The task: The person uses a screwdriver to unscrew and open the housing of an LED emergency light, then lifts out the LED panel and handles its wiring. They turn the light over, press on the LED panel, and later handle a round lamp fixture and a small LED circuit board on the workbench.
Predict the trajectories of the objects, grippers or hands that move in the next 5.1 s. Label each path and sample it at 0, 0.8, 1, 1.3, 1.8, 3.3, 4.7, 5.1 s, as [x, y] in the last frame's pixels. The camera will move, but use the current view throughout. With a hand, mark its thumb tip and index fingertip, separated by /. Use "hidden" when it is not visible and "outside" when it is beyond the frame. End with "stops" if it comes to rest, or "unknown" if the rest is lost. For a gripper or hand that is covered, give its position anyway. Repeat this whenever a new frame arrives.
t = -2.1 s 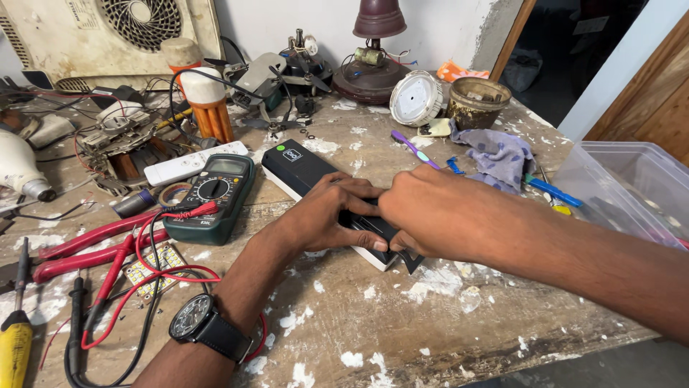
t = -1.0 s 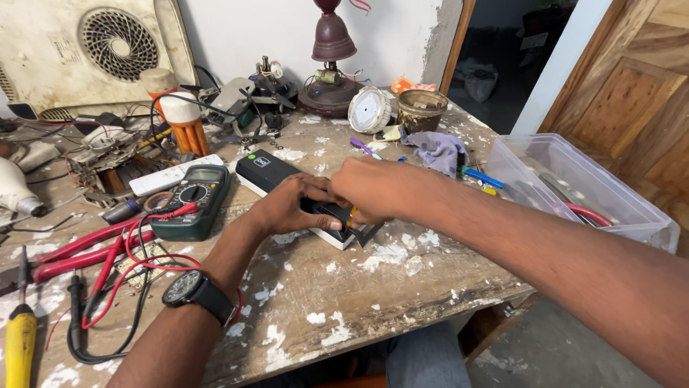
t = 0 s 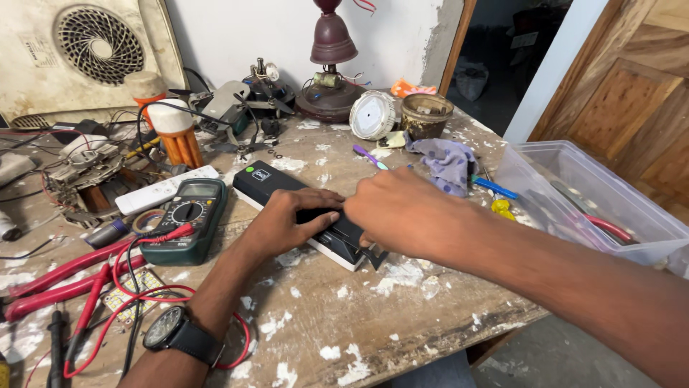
black and white LED emergency light: [301, 211] [315, 212] [324, 206] [344, 196] [353, 208] [312, 242] [293, 255] [283, 260]
small orange precision screwdriver: hidden [353, 191] [360, 176] [388, 171] [389, 177] [363, 197] [486, 174] [503, 199]
left hand: [333, 218]/[340, 202] [290, 187]/[261, 160] [275, 176]/[257, 162] [263, 164]/[260, 157] [252, 155]/[288, 168] [274, 287]/[256, 224] [369, 281]/[362, 220] [363, 293]/[359, 229]
right hand: [364, 245]/[374, 217] [354, 264]/[364, 208] [369, 243]/[371, 189] [392, 222]/[382, 184] [412, 226]/[388, 194] [381, 257]/[347, 208] [453, 146]/[474, 171] [478, 200]/[498, 200]

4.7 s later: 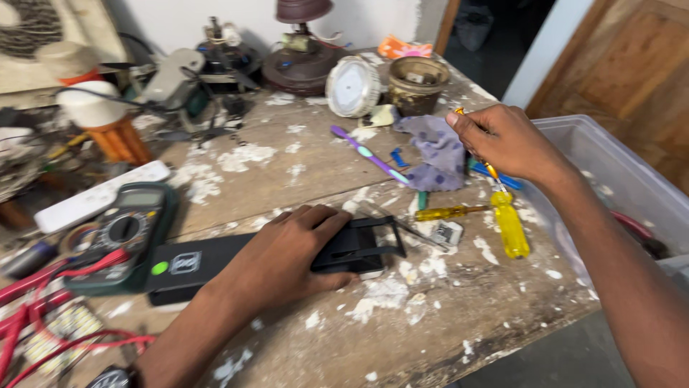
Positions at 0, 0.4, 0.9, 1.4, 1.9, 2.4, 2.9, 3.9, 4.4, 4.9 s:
black and white LED emergency light: [264, 259] [252, 265] [262, 260] [277, 263] [296, 240] [313, 210] [137, 264] [96, 283] [110, 262] [186, 210]
small orange precision screwdriver: [484, 160] [503, 186] [487, 218] [486, 211] [484, 203] hidden hidden hidden hidden hidden
left hand: [350, 284]/[343, 213] [344, 297]/[340, 222] [335, 310]/[350, 239] [319, 326]/[350, 256] [259, 293]/[266, 252] [220, 277]/[185, 219] [68, 227]/[118, 218] [47, 255]/[58, 263] outside/[39, 268] [91, 337]/[77, 342]
right hand: [448, 120]/[472, 148] [475, 181]/[497, 180] [475, 207]/[493, 193] [426, 195]/[428, 182] [301, 283]/[301, 196] [318, 204]/[330, 204] [165, 255]/[170, 261] [86, 270]/[147, 288] [114, 243]/[157, 271] [181, 192]/[215, 218]

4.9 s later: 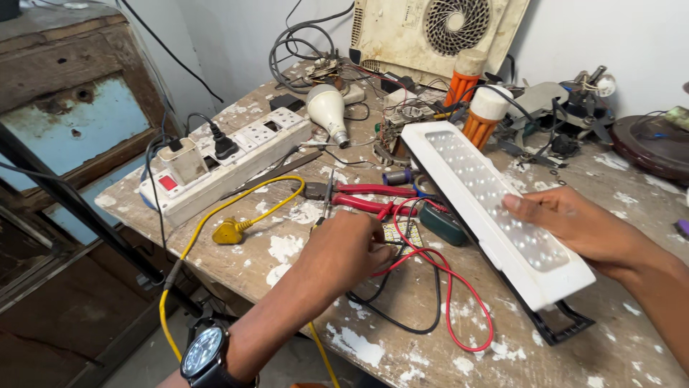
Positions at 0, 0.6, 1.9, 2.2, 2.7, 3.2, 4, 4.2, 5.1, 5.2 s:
black and white LED emergency light: [493, 213] [504, 263] [465, 290] [466, 292] [462, 284] [459, 267] stops
black power cord with gray plug: [515, 105] [515, 105] [515, 114] [538, 85] [553, 14] [469, 121] [456, 235] [506, 218] [545, 272] [537, 249]
left hand: [389, 252]/[375, 247] [426, 263]/[396, 249] [396, 236]/[382, 242] [394, 239]/[387, 236] [398, 233]/[387, 229] [412, 192]/[420, 185] [346, 141]/[376, 110] [364, 160]/[397, 127] [386, 205]/[408, 196] [382, 192]/[409, 202]
right hand: [503, 199]/[499, 233] [523, 262]/[504, 259] [519, 144]/[524, 143] [559, 99]/[557, 100] [619, 34]/[599, 18] [549, 110]/[524, 92] [583, 206]/[602, 187] [665, 171]/[688, 160] outside/[661, 157] outside

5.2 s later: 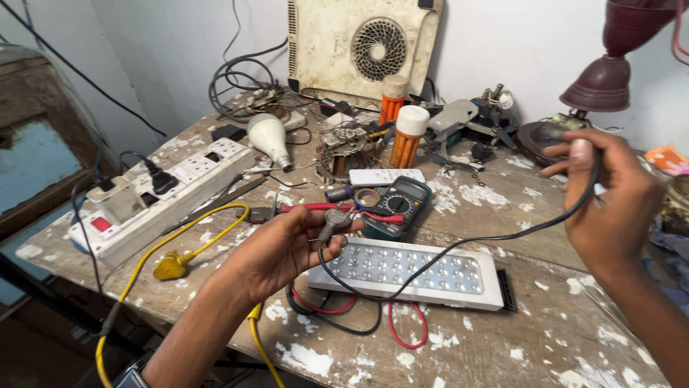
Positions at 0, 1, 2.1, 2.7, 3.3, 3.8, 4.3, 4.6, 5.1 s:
black and white LED emergency light: [407, 272] [407, 272] [407, 272] [407, 272] [407, 272] [407, 272] [407, 272] [421, 280] [402, 280]
black power cord with gray plug: [458, 245] [345, 190] [245, 129] [230, 148] [231, 152] [237, 163] [302, 139] [344, 143] [355, 148]
left hand: [323, 210]/[350, 216] [295, 154]/[297, 135] [248, 259]/[247, 250] [249, 258]/[250, 247] [249, 258]/[249, 248] [246, 257]/[246, 247] [243, 255]/[241, 239] [363, 284]/[352, 232] [381, 317]/[389, 239]
right hand: [573, 136]/[565, 140] [318, 166]/[313, 137] [245, 122]/[228, 124] [226, 138]/[208, 143] [229, 142]/[213, 147] [223, 141]/[209, 141] [336, 47]/[326, 35] [435, 86]/[433, 81] [471, 156]/[476, 147]

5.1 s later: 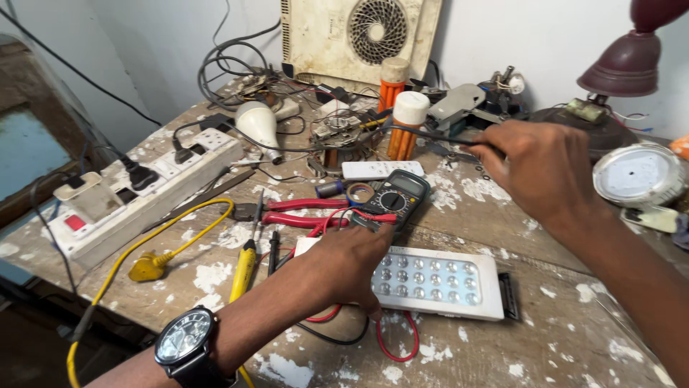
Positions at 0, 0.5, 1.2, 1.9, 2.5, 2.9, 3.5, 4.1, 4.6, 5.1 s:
black and white LED emergency light: [401, 278] [423, 298] [344, 222] [289, 200] [292, 204] stops
black power cord with gray plug: [350, 141] [344, 144] [324, 109] [275, 124] [270, 134] stops
left hand: [375, 319]/[386, 237] [383, 322]/[382, 268] [318, 262]/[317, 211] [274, 226]/[266, 181] [277, 226]/[269, 193] [273, 226]/[271, 186] [277, 227]/[270, 186] [278, 225]/[268, 196] stops
right hand: [474, 150]/[480, 140] [444, 157]/[459, 148] [405, 111]/[402, 124] [325, 147]/[317, 138] [329, 153]/[323, 146] [324, 149]/[316, 140] [328, 155]/[319, 144] [324, 150]/[317, 142] stops

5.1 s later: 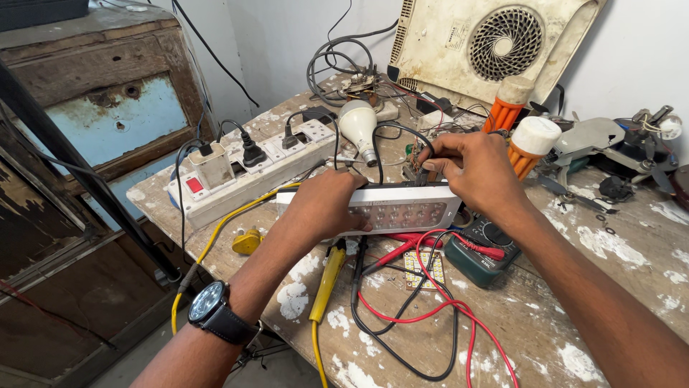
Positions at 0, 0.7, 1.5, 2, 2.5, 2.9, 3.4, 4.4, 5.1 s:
black and white LED emergency light: [370, 209] [369, 209] [380, 196] [454, 152] [490, 193] [469, 206] [492, 203] stops
black power cord with gray plug: [375, 140] [377, 138] [377, 136] [361, 113] [389, 165] [387, 175] [379, 178] stops
left hand: [365, 231]/[358, 200] [365, 230]/[359, 200] [374, 216]/[365, 184] [445, 173]/[441, 180] [464, 213]/[472, 210] [439, 181]/[465, 209] [480, 194]/[464, 211] [482, 195]/[467, 201] [478, 199]/[468, 199]
right hand: [433, 164]/[424, 155] [443, 163]/[426, 157] [437, 155]/[441, 134] [598, 117]/[585, 117] [576, 144]/[507, 130] [539, 160]/[488, 145] [560, 150]/[479, 135] [581, 148]/[474, 132] [560, 159]/[477, 147]

